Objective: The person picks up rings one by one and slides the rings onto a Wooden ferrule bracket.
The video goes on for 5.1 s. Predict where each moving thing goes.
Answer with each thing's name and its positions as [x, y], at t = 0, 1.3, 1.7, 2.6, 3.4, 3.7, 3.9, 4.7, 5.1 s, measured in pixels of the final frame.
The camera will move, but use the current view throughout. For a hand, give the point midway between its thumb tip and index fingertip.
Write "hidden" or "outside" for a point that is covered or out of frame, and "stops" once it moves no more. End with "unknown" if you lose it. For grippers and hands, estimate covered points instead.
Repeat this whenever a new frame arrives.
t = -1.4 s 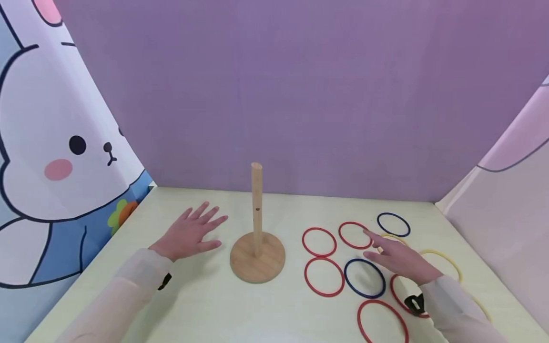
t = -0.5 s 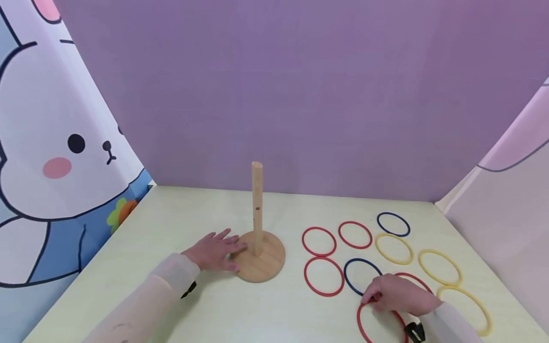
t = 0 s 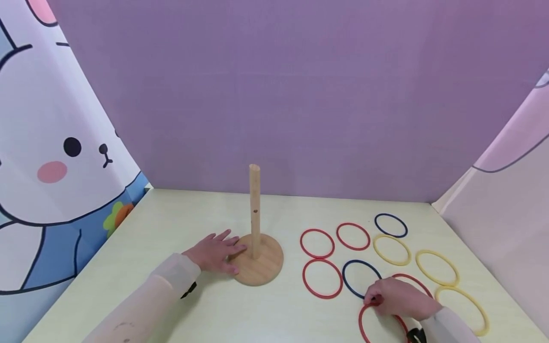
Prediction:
red plastic ring: [383, 325] [358, 318] [343, 289] [315, 186] [280, 144] [260, 162] [258, 168] [256, 213] [258, 229]
right hand: [371, 312] [363, 299] [350, 273] [330, 177] [299, 144] [283, 158] [279, 165] [273, 209] [275, 226]

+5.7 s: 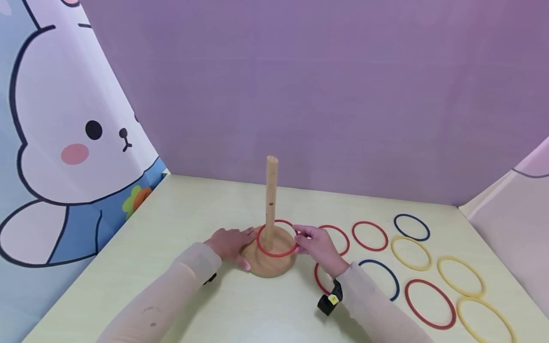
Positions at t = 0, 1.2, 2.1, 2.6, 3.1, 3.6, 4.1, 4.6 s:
red plastic ring: [278, 238] [274, 251] stops
right hand: [292, 233] [286, 242] [285, 244] [310, 235] [342, 239] [346, 247] [344, 254] [345, 257]

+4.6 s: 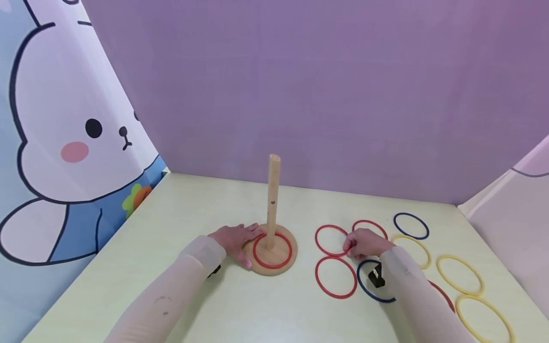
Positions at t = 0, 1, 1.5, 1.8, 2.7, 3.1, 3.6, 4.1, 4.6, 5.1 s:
red plastic ring: [333, 240] [331, 247] [333, 236] [334, 223] [328, 159] [301, 151] [280, 158] [280, 184] [278, 216] [277, 239]
right hand: [344, 256] [339, 240] [341, 229] [342, 214] [342, 149] [315, 141] [295, 147] [293, 174] [292, 204] [288, 230]

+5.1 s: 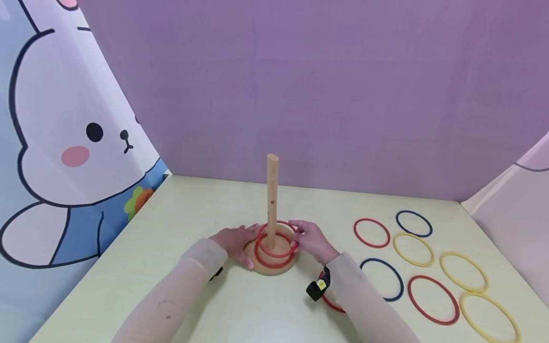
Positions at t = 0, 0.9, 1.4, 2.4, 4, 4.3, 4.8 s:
red plastic ring: [278, 239] [276, 245] [276, 246] [272, 251] stops
red plastic ring: [341, 289] [341, 289] [341, 289] [341, 289] [334, 293] [331, 293] [330, 281]
right hand: [289, 230] [284, 233] [285, 236] [308, 254] [335, 276] [336, 279] [338, 267]

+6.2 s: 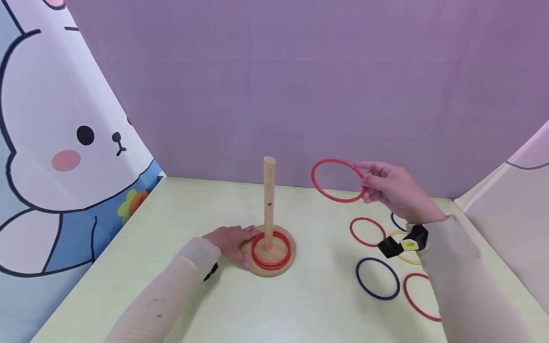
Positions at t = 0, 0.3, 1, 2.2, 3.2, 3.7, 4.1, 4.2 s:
red plastic ring: [339, 180] [326, 168] [284, 161] [270, 205] [272, 231] [272, 247] stops
right hand: [355, 172] [342, 162] [306, 158] [287, 200] [286, 226] [283, 239] [285, 242] [284, 243]

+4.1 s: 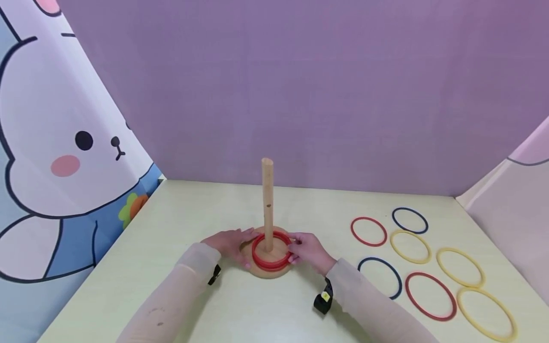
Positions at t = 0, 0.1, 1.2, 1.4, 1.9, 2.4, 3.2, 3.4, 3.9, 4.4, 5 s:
blue plastic ring: [379, 278] [379, 278] [379, 278] [379, 278] [379, 279] [365, 281] [350, 260] [349, 251] [343, 205] [313, 164] [282, 150]
right hand: [285, 242] [285, 243] [361, 256] [368, 261] [366, 264] [366, 266] [357, 249] [359, 241] [357, 201] [332, 162] [304, 147]

